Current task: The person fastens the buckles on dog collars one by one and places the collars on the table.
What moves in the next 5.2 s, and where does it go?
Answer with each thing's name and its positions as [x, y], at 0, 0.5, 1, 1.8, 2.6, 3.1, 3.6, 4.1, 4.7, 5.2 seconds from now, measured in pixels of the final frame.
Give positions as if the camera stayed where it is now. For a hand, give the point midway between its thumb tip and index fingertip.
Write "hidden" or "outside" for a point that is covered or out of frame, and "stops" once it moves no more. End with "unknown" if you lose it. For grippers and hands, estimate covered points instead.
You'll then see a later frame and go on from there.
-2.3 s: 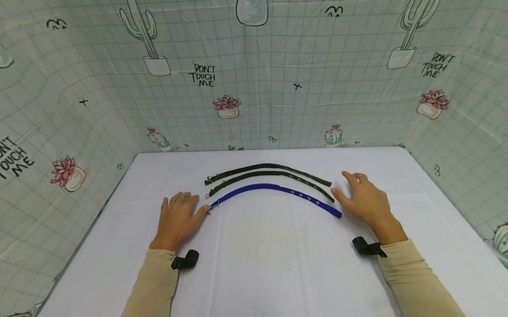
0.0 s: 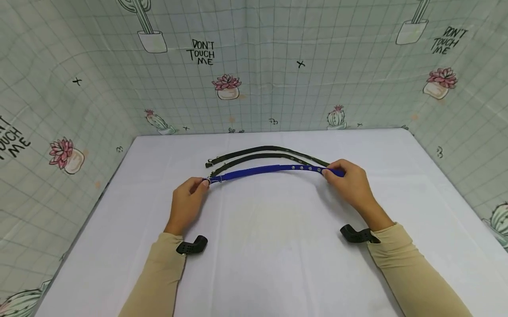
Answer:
blue dog collar: [274, 168] [273, 177] [275, 175] [272, 176] [271, 200] [274, 199] [266, 204] [266, 215] [265, 208] [273, 205]
left hand: [211, 181] [207, 176] [198, 174] [195, 171] [202, 167] [213, 169] [210, 164] [226, 168] [230, 162] [241, 155]
right hand: [326, 171] [327, 166] [332, 161] [332, 158] [309, 163] [308, 160] [294, 151] [299, 149] [282, 151] [288, 145]

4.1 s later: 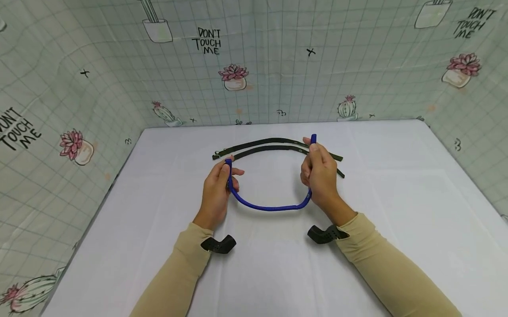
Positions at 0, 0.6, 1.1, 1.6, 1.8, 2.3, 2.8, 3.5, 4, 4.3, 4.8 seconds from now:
blue dog collar: [273, 209] [273, 202] [280, 199] [280, 198] [280, 199] [275, 197] [272, 201] [272, 197] [269, 199] [267, 202] [267, 207]
left hand: [233, 161] [237, 156] [248, 148] [259, 152] [263, 153] [266, 157] [273, 166] [276, 165] [279, 173] stops
right hand: [308, 142] [290, 143] [296, 138] [281, 153] [281, 155] [280, 158] [275, 162] [283, 162] [285, 164] [291, 154] [298, 147]

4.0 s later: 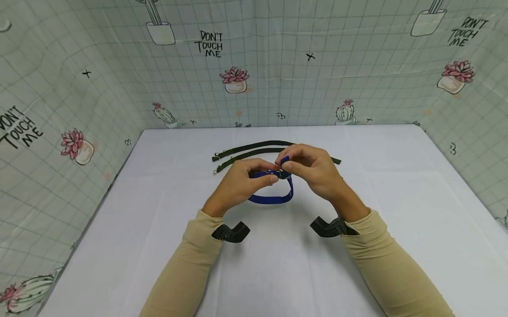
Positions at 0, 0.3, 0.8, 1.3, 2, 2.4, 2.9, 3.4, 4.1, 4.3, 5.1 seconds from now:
blue dog collar: [270, 200] [267, 202] [267, 207] [266, 211] [264, 195] [265, 200] [269, 206] [273, 207] [273, 201] stops
right hand: [285, 165] [291, 155] [298, 149] [293, 150] [286, 155] [290, 153] [290, 152] [296, 164] [288, 170] [286, 167] [285, 160]

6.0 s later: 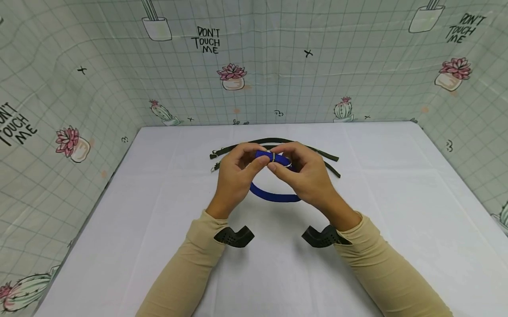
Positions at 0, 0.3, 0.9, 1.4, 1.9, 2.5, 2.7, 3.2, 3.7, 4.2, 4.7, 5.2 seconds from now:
blue dog collar: [274, 197] [276, 197] [277, 199] [276, 199] [276, 187] [277, 187] [277, 187] [280, 185] [276, 187] [276, 181] [271, 168] [270, 164]
left hand: [268, 156] [269, 156] [270, 154] [261, 151] [256, 148] [252, 144] [250, 144] [269, 151] [266, 149] [260, 147] [265, 153] [263, 155]
right hand: [273, 160] [276, 160] [276, 162] [277, 160] [279, 158] [281, 156] [282, 156] [287, 151] [281, 157] [279, 158] [275, 162] [274, 164]

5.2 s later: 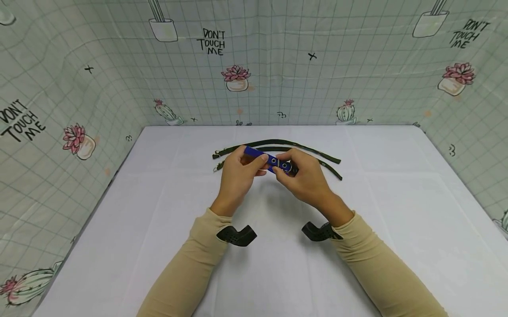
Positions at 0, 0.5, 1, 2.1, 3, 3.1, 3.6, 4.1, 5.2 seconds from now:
blue dog collar: [273, 165] [272, 163] [275, 162] [272, 166] [274, 169] [275, 175] [279, 192] [282, 214] [283, 213]
left hand: [266, 156] [265, 158] [266, 158] [269, 173] [270, 165] [272, 164] [273, 165] [271, 162] [274, 154]

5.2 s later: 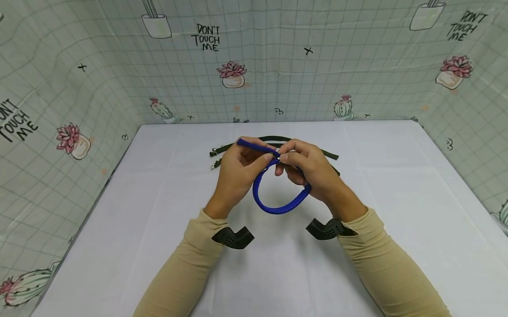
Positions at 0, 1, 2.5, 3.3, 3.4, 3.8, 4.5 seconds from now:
blue dog collar: [279, 210] [277, 209] [280, 199] [278, 193] [277, 191] [274, 199] [270, 195]
left hand: [270, 151] [264, 162] [275, 158] [269, 157] [271, 161] [275, 165] [274, 157]
right hand: [281, 157] [278, 160] [281, 153] [285, 151] [284, 153] [286, 152] [294, 154]

